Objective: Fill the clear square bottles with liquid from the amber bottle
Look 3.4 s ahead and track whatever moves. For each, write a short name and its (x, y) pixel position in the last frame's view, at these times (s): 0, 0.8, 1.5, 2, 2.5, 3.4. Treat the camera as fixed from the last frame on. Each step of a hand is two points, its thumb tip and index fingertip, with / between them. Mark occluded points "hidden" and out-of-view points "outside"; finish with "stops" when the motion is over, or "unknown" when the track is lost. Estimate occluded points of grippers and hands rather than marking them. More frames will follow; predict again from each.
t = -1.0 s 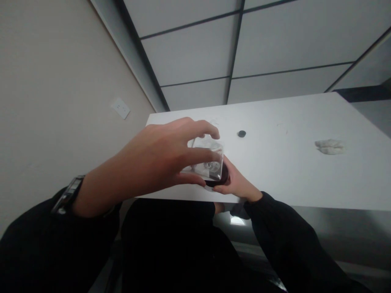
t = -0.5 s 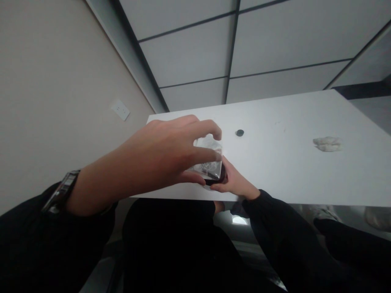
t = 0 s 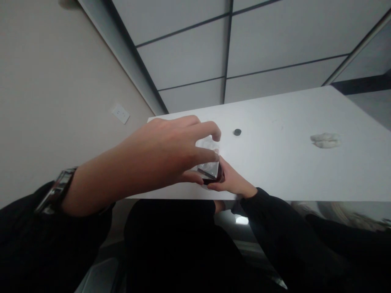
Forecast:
clear square bottle: (208, 158) (213, 159) (215, 167) (213, 168) (187, 171) (180, 156)
left hand: (205, 173)/(217, 161) (206, 174)/(215, 166) (233, 167)/(220, 161) (213, 172)/(220, 162) (190, 189)/(190, 153) (176, 170)/(160, 153)
right hand: (202, 188)/(199, 155) (202, 187)/(200, 156) (202, 187)/(198, 156) (203, 187)/(201, 156) (208, 187)/(204, 160) (219, 190)/(223, 157)

